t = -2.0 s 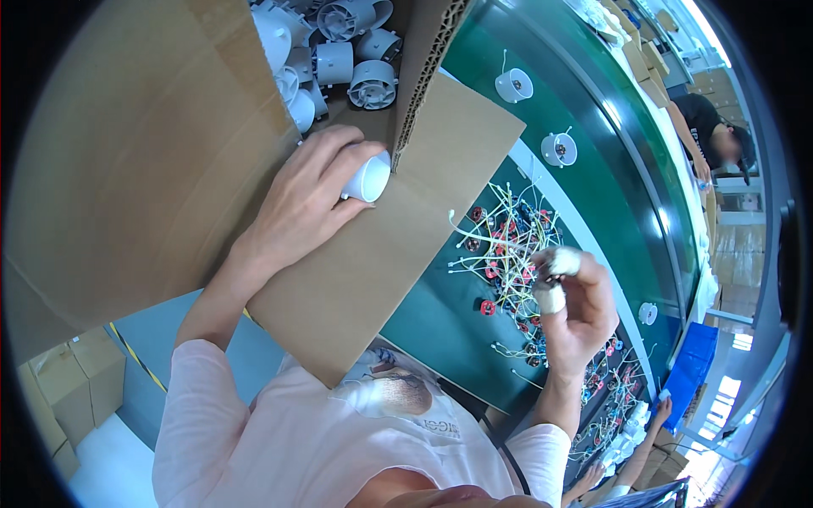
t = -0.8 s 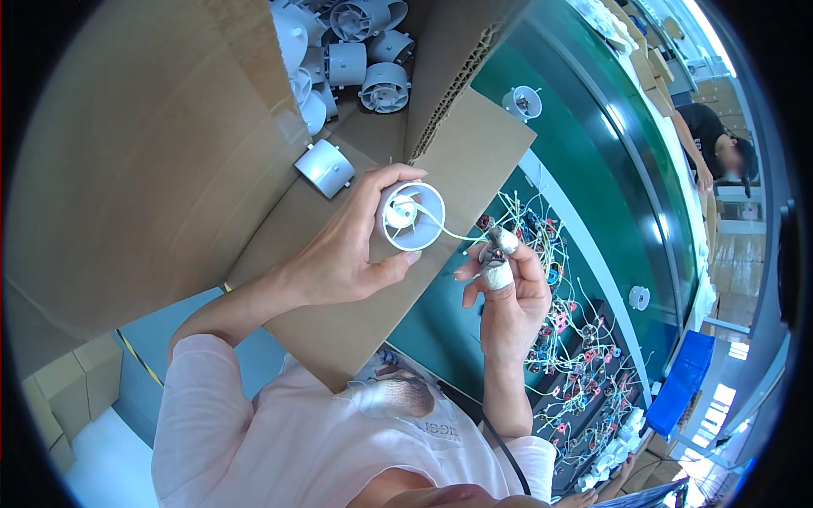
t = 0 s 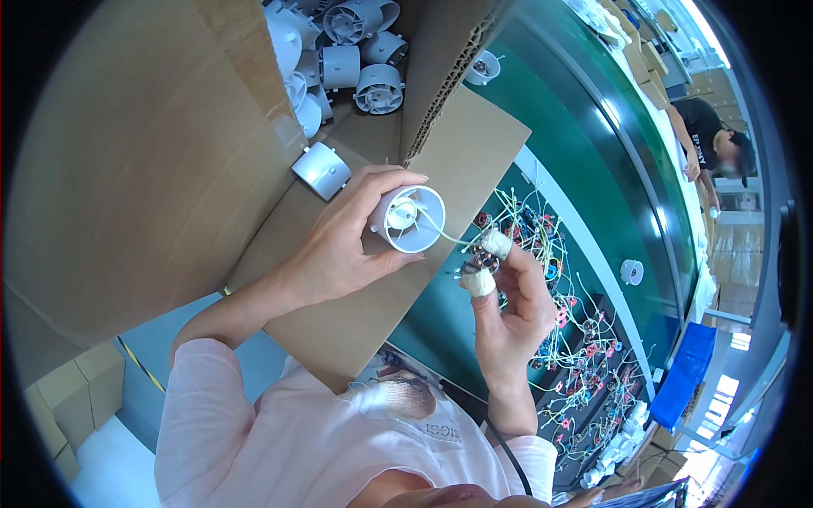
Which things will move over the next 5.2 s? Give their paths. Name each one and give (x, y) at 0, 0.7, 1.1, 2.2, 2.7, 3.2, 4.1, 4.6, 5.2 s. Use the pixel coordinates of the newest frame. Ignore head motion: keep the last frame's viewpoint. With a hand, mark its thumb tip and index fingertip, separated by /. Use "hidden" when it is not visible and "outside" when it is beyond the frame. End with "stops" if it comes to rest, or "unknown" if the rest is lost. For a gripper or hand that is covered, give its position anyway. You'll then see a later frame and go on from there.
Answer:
white plastic fan housing: (410, 218) (411, 226) (410, 242) (435, 251) (441, 253) (444, 252) (445, 248) (577, 157) (559, 123)
white plastic fan housing: (321, 171) (321, 171) (321, 171) (321, 171) (321, 171) (321, 171) (321, 171) (328, 165) (414, 226)
small motor stator with wire: (484, 260) (472, 267) (425, 259) (442, 261) (435, 255) (428, 250) (420, 243) (580, 158) hidden
left hand: (415, 252)/(422, 177) (411, 259)/(418, 192) (407, 265)/(422, 202) (412, 273)/(438, 211) (417, 271)/(441, 209) (415, 265)/(439, 207) (424, 265)/(437, 203) (326, 194)/(342, 147) (390, 256)/(441, 206)
right hand: (462, 272)/(491, 241) (457, 281)/(475, 247) (428, 274)/(418, 241) (446, 273)/(449, 243) (441, 265)/(441, 239) (438, 263)/(439, 235) (448, 248)/(442, 229) (583, 168)/(583, 157) (483, 224)/(483, 209)

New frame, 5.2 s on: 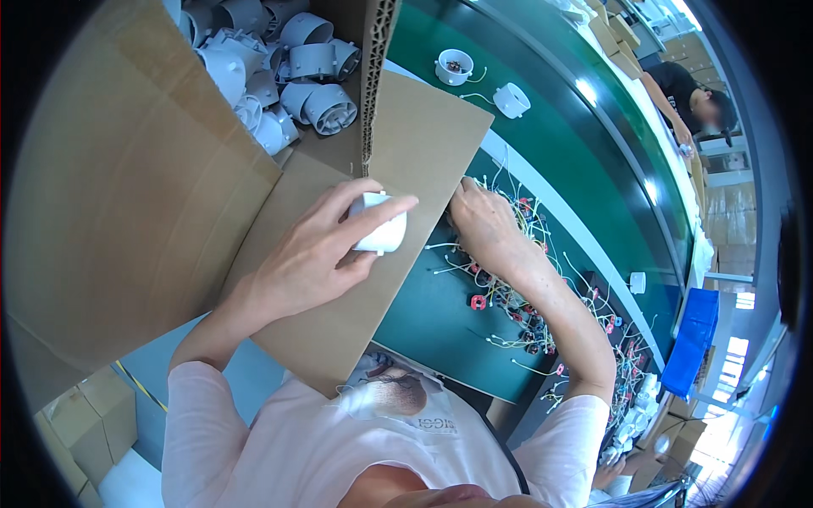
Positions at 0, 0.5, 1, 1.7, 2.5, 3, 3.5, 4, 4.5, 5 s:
white plastic fan housing: (379, 224) (396, 231) (385, 238) (386, 238) (389, 243) (390, 242) (391, 242) (389, 240) (572, 153) (565, 150)
small motor stator with wire: hidden (536, 206) (549, 231) (480, 253) (442, 269) (421, 257) (406, 253) (394, 241) (582, 156) hidden
left hand: (363, 257)/(403, 201) (385, 259)/(420, 202) (383, 270)/(402, 205) (390, 278)/(406, 207) (396, 263)/(409, 211) (399, 269)/(410, 204) (401, 266)/(409, 203) (399, 260)/(402, 202) (316, 176)/(317, 124) (320, 118)/(329, 96)
right hand: (459, 215)/(457, 200) (534, 213)/(531, 193) (541, 238)/(550, 225) (481, 269)/(489, 239) (445, 283)/(433, 254) (423, 266)/(416, 236) (419, 263)/(420, 233) (418, 251)/(415, 225) (579, 162)/(577, 159) (473, 214)/(474, 205)

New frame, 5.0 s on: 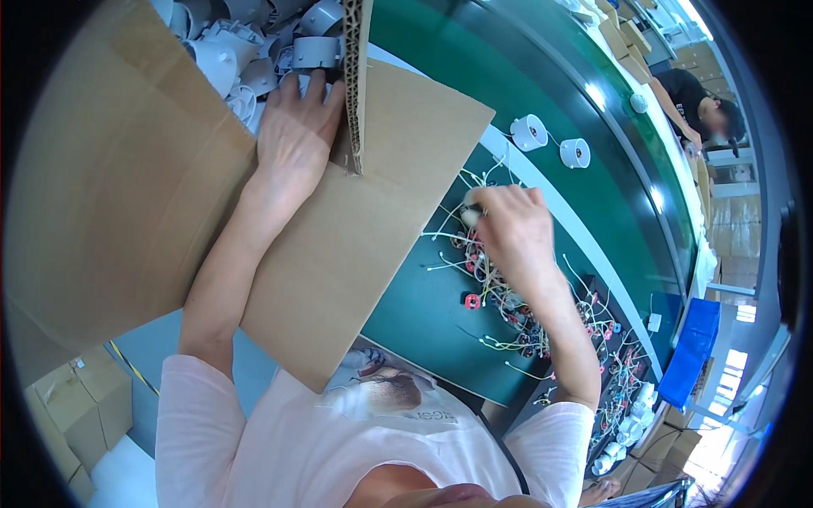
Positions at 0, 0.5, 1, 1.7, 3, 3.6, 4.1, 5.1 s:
white plastic fan housing: hidden (337, 196) (302, 218) (354, 231) (349, 215) (355, 233) (358, 225) (493, 144)
small motor stator with wire: (474, 207) (544, 217) (580, 250) (523, 234) (456, 222) (406, 240) (384, 234) (511, 147)
left hand: (328, 109)/(338, 87) (351, 219)/(349, 170) (325, 247)/(322, 187) (370, 286)/(378, 190) (370, 272)/(375, 187) (371, 258)/(383, 195) (376, 257)/(385, 182) (313, 175)/(315, 120)
right hand: (479, 214)/(480, 204) (551, 234)/(545, 203) (580, 260)/(590, 237) (534, 259)/(526, 205) (453, 245)/(451, 186) (404, 263)/(405, 214) (394, 247)/(385, 216) (508, 159)/(510, 145)

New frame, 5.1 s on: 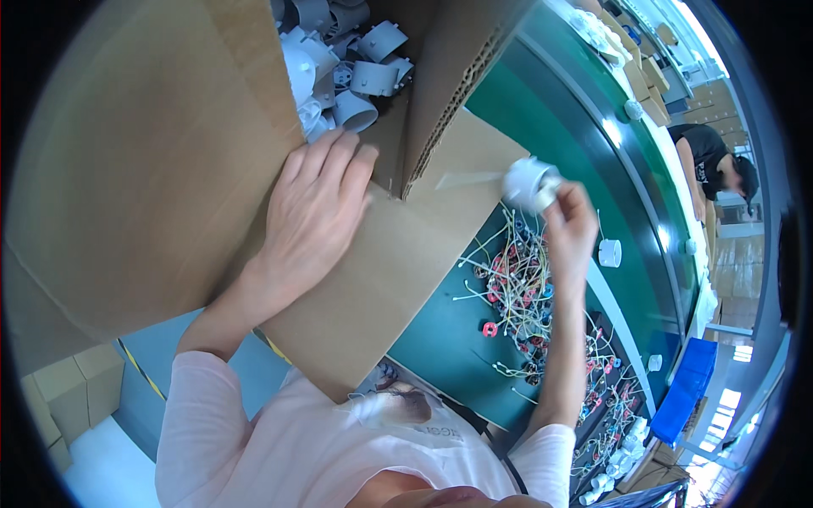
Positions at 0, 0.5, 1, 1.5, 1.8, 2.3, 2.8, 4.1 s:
white plastic fan housing: (530, 185) (560, 151) (560, 151) (560, 151) (560, 151) (560, 151) hidden hidden
white plastic fan housing: hidden hidden (390, 235) (416, 238) (416, 230) (417, 231) (425, 233) (427, 241)
small motor stator with wire: hidden hidden hidden (631, 315) (595, 289) (544, 240) (531, 190) (444, 244)
left hand: (363, 196)/(374, 144) (375, 123)/(385, 99) (380, 266)/(403, 207) (404, 277)/(430, 197) (419, 271)/(432, 200) (425, 270)/(431, 196) (408, 270)/(437, 195) (415, 263)/(438, 202)
right hand: (540, 199)/(542, 186) (528, 269)/(530, 251) (501, 338)/(500, 321) (632, 322)/(637, 287) (599, 315)/(591, 272) (557, 273)/(541, 222) (544, 218)/(531, 173) (454, 264)/(455, 232)

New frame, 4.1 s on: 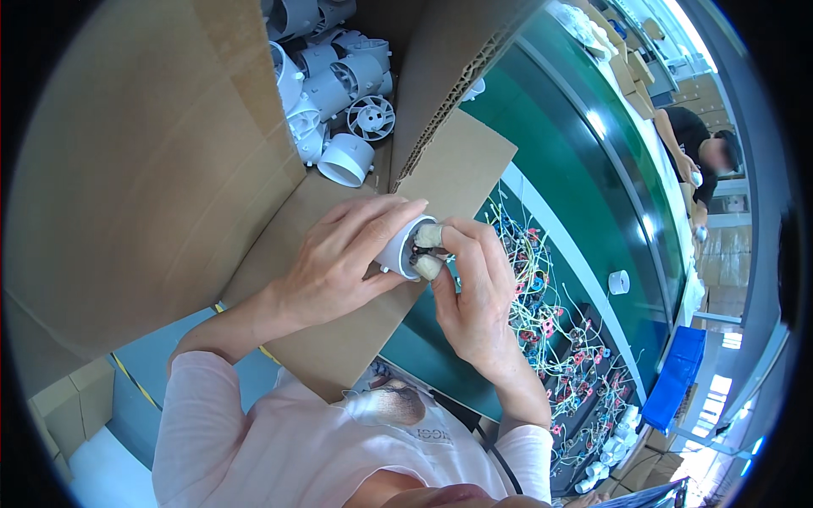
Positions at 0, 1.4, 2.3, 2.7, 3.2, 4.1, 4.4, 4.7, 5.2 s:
white plastic fan housing: (408, 248) (563, 176) (530, 141) (530, 141) (530, 141) (530, 141) hidden hidden hidden
white plastic fan housing: (346, 160) hidden (400, 237) (407, 238) (425, 258) (425, 272) (421, 272) (425, 270) (422, 250)
small motor stator with wire: (424, 251) (572, 176) (535, 140) hidden hidden hidden hidden hidden hidden
small motor stator with wire: hidden hidden (486, 271) (546, 265) (588, 282) (535, 263) (524, 273) (459, 241) (444, 261)
left hand: (397, 265)/(418, 206) (354, 172)/(373, 139) (387, 265)/(423, 211) (399, 259)/(422, 198) (414, 297)/(449, 225) (410, 311)/(449, 240) (409, 304)/(443, 246) (415, 309)/(440, 238) (422, 281)/(442, 205)
right hand: (436, 265)/(436, 235) (575, 177)/(579, 169) (486, 281)/(485, 258) (538, 272)/(546, 248) (595, 291)/(586, 254) (550, 279)/(527, 236) (532, 279)/(520, 248) (461, 247)/(444, 219) (455, 273)/(455, 237)

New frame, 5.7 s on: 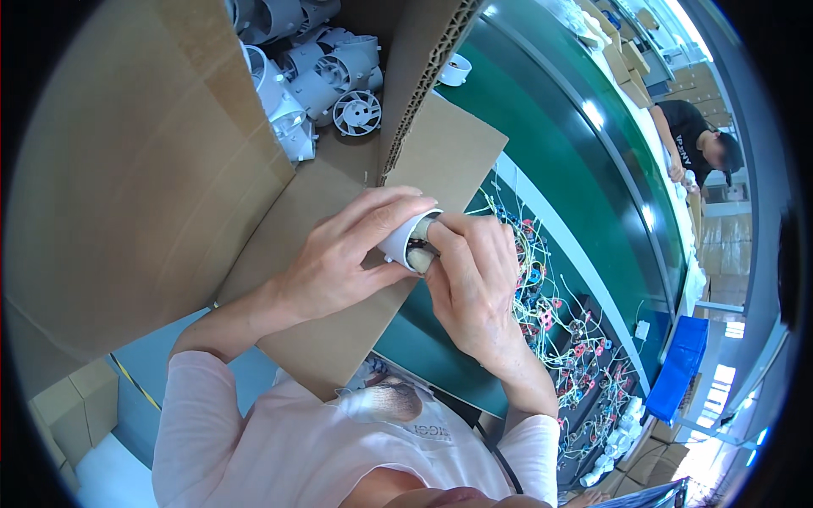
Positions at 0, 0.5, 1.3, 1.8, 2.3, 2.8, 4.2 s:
white plastic fan housing: (412, 240) (413, 239) (404, 228) (548, 151) (531, 123) stops
white plastic fan housing: hidden hidden hidden hidden (317, 235) (315, 242) (371, 229)
small motor stator with wire: (418, 245) (418, 239) (409, 226) (556, 152) (534, 122) stops
small motor stator with wire: hidden hidden hidden hidden hidden (485, 226) (541, 250)
left hand: (409, 264)/(431, 199) (410, 262)/(424, 200) (407, 258)/(414, 193) (342, 198)/(346, 163) (317, 212)/(336, 197) (318, 267)/(334, 215) (372, 249)/(388, 194)
right hand: (432, 258)/(430, 226) (433, 255)/(432, 228) (422, 236)/(419, 213) (557, 155)/(559, 148) (492, 224)/(489, 213) (494, 233)/(488, 218) (540, 252)/(539, 230)

